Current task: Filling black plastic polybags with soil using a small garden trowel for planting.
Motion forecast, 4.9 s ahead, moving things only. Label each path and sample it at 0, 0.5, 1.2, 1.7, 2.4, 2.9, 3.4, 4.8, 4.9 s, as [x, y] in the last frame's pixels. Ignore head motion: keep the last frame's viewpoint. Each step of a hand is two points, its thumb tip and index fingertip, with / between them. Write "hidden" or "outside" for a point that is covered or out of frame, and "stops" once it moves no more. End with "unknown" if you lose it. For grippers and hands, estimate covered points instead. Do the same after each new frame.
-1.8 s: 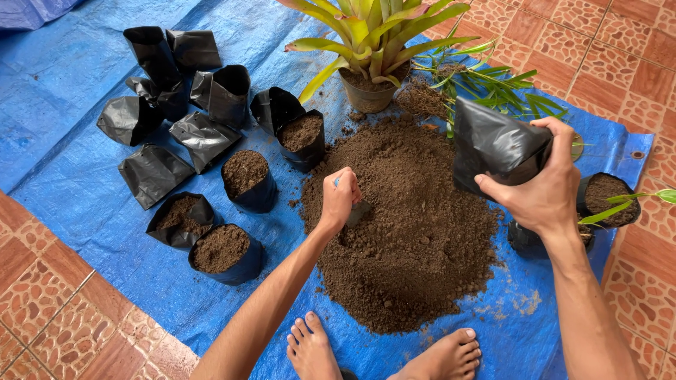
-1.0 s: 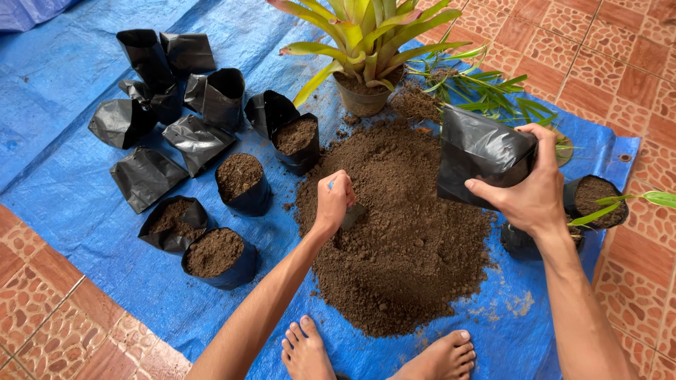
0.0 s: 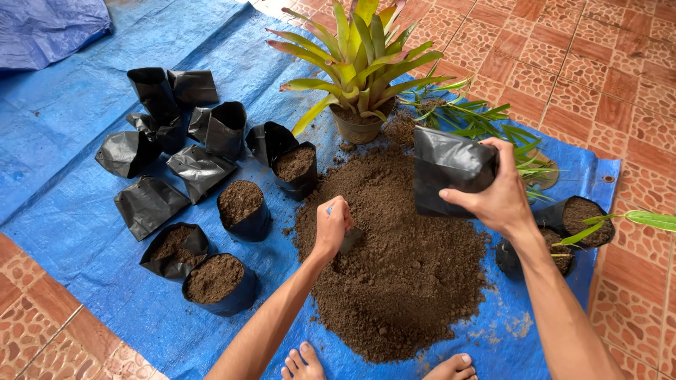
black plastic polybag: [452, 169] [441, 169] [472, 194] [464, 190] [451, 181] [446, 185] [434, 193] [444, 197] [442, 196]
right hand: [440, 194]/[479, 142] [429, 192]/[466, 142] [457, 220]/[495, 170] [453, 212]/[490, 167] [436, 206]/[475, 155] [435, 210]/[465, 161] [426, 223]/[451, 173] [434, 220]/[466, 172] [432, 221]/[461, 171]

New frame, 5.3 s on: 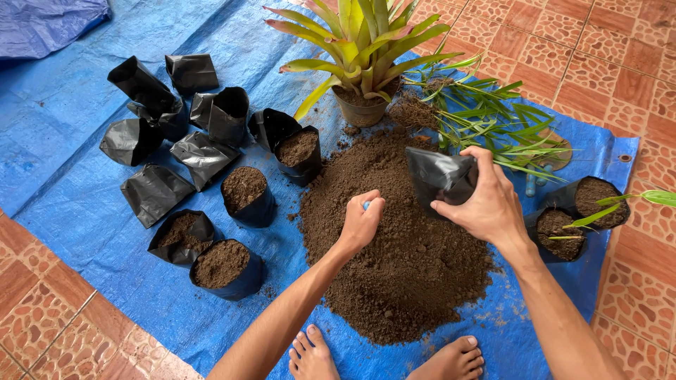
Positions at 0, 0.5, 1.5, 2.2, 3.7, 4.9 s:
black plastic polybag: [441, 177] [440, 180] [428, 178] [422, 181] [428, 183] [437, 183]
right hand: [433, 204]/[462, 152] [434, 209]/[459, 157] [423, 207]/[443, 156] [415, 205]/[439, 155] [417, 204]/[445, 157] [424, 198]/[454, 154]

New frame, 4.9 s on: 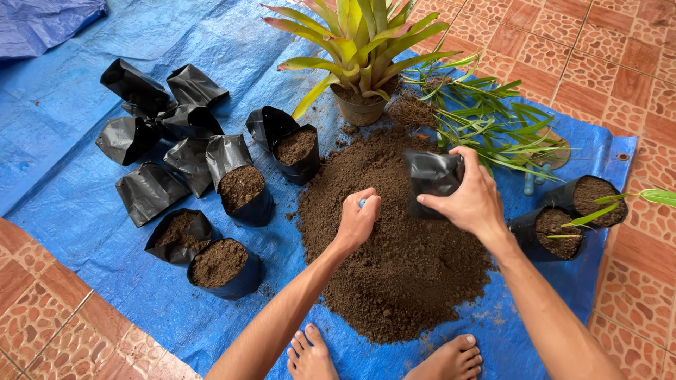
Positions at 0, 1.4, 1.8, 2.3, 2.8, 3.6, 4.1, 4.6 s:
black plastic polybag: [433, 179] [433, 176] [439, 172] [432, 170] [419, 175] [430, 168] [459, 159] [456, 165]
right hand: [419, 194]/[449, 150] [422, 194]/[450, 150] [429, 194]/[457, 148] [421, 190]/[450, 142] [418, 196]/[435, 146] [424, 184]/[446, 141] [454, 179]/[483, 128] [447, 184]/[482, 138]

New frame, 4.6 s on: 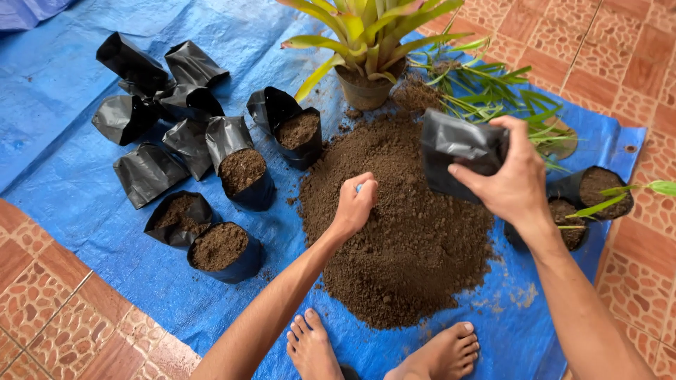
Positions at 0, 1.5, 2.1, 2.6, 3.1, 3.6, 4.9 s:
black plastic polybag: [462, 151] [358, 122] [259, 124] stops
small garden trowel with blue handle: [359, 189] [388, 247] [381, 231] [469, 230] [470, 216] [423, 209] [434, 207]
left hand: [375, 185]/[375, 200] [400, 246]/[393, 251] [395, 259]/[401, 243] [342, 289]/[365, 273] [353, 313]/[366, 305] [361, 359]/[365, 337] [340, 352]/[307, 332]
right hand: [454, 170]/[492, 122] [363, 132]/[363, 114] [381, 228]/[394, 245] [501, 243]/[496, 232] [498, 217]/[499, 219] [454, 207]/[457, 209] [448, 213]/[453, 215]

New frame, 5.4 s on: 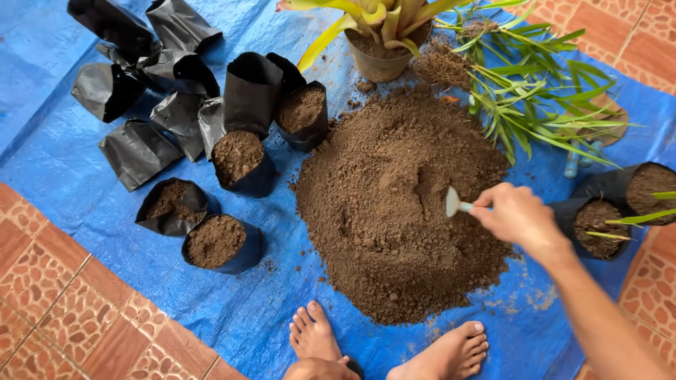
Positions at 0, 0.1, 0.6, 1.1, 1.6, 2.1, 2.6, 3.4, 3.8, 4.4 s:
small garden trowel with blue handle: [462, 205] [480, 207] [494, 242] [493, 273] [496, 245] [508, 208] [485, 288] [487, 198] [530, 275] [479, 248]
left hand: [351, 375]/[337, 344] [349, 356]/[317, 318] [346, 374]/outside outside outside outside outside outside outside [315, 374]/[327, 364]
right hand: [477, 213]/[483, 214] [505, 212]/[511, 211] [532, 264]/[531, 243] [497, 286]/[500, 272] [509, 263]/[514, 247] [522, 242]/[531, 216] [493, 297]/[490, 299] [500, 229]/[509, 212] [546, 289]/[542, 296] [490, 261]/[491, 258]

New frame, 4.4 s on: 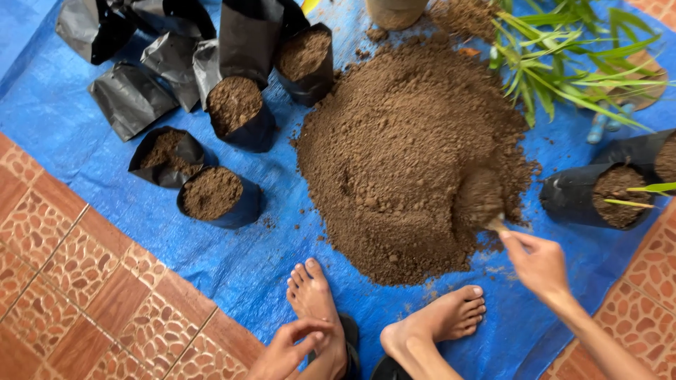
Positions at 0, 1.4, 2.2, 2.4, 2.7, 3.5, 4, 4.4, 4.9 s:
small garden trowel with blue handle: [495, 223] [661, 157] [518, 305] [479, 292] [456, 251] [491, 225] [470, 295] [426, 269] [449, 206]
left hand: [319, 338]/[330, 330] [522, 326]/[517, 282] [126, 352]/[133, 333] [87, 294]/[84, 298] [327, 230]/[325, 241] [374, 291]/[374, 290] [352, 270]/[354, 269] [386, 266]/[390, 268] [383, 254]/[387, 244]
right hand: [506, 237]/[507, 234] [643, 208]/[638, 201] [544, 318]/[546, 323] [489, 309]/[490, 307] [455, 256]/[457, 256] [484, 257]/[496, 246] [484, 318]/[485, 312] [428, 280]/[432, 274] [450, 234]/[457, 222]

